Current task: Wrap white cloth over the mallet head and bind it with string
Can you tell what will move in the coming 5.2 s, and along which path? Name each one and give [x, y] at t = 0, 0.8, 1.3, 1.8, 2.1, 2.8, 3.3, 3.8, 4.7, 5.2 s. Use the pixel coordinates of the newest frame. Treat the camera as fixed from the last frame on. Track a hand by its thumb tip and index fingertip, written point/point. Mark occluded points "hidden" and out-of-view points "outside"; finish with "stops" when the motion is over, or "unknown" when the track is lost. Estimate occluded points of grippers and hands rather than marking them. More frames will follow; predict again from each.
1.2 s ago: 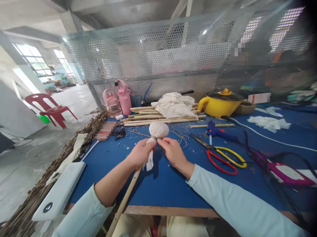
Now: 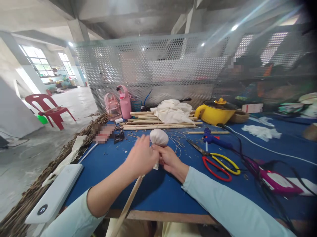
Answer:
left hand: [155, 148]/[151, 138] [152, 150]/[158, 143] [151, 147]/[153, 138] [155, 150]/[161, 147] [141, 134]/[142, 135] [155, 156]/[156, 146] [161, 154]/[159, 152] [154, 144]/[152, 147] [152, 138]/[144, 128] [160, 155]/[160, 147]
right hand: [152, 146]/[154, 149] [156, 143]/[157, 148] [157, 144]/[161, 149] [160, 147]/[160, 149] [158, 145]/[162, 146] [157, 146]/[157, 147] [155, 147]/[156, 148] [156, 145]/[158, 147] stops

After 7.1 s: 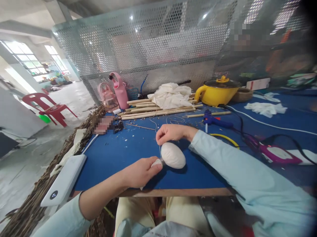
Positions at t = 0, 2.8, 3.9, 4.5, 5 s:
wooden mallet with white cloth head: [171, 157] [151, 130] [148, 124] [148, 122] [148, 120]
thin grey string: [159, 146] [160, 135] [160, 135] [152, 130] [152, 130]
left hand: [163, 164]/[159, 172] [148, 140]/[149, 147] [147, 133]/[147, 140] [146, 129]/[147, 137] [145, 128]/[145, 137]

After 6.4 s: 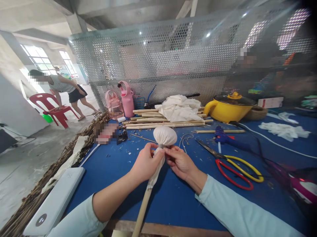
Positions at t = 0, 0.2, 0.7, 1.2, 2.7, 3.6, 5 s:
wooden mallet with white cloth head: [164, 138] [165, 138] [162, 136] [166, 133] [171, 139] [169, 140] [174, 137]
thin grey string: [184, 142] [184, 141] [185, 141] [170, 157] [190, 143] stops
left hand: [163, 149]/[159, 147] [165, 151]/[164, 153] [159, 152]/[159, 153] [163, 154]/[160, 153] [166, 160]/[165, 162] [160, 143]/[162, 152] [158, 163]/[165, 155]
right hand: [165, 148]/[174, 154] [164, 147]/[176, 155] [164, 147]/[176, 158] [165, 146]/[174, 156] [166, 149]/[168, 150] [166, 151]/[167, 153] [168, 151]/[170, 152]

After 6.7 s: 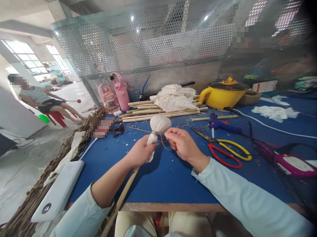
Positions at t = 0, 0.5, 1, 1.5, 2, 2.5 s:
wooden mallet with white cloth head: [159, 125] [160, 126] [169, 136] [164, 127] [162, 124] [159, 125]
thin grey string: [164, 142] [178, 129] [161, 147] [179, 130] [165, 144] [177, 129]
left hand: [157, 144]/[154, 144] [156, 148]/[153, 152] [151, 162]/[155, 166] [162, 150]/[155, 146] [158, 140]/[157, 145] [164, 149]/[157, 147]
right hand: [163, 135]/[167, 141] [157, 140]/[158, 141] [163, 151]/[156, 148] [161, 142]/[164, 142] [161, 137]/[162, 140] [159, 137]/[159, 140]

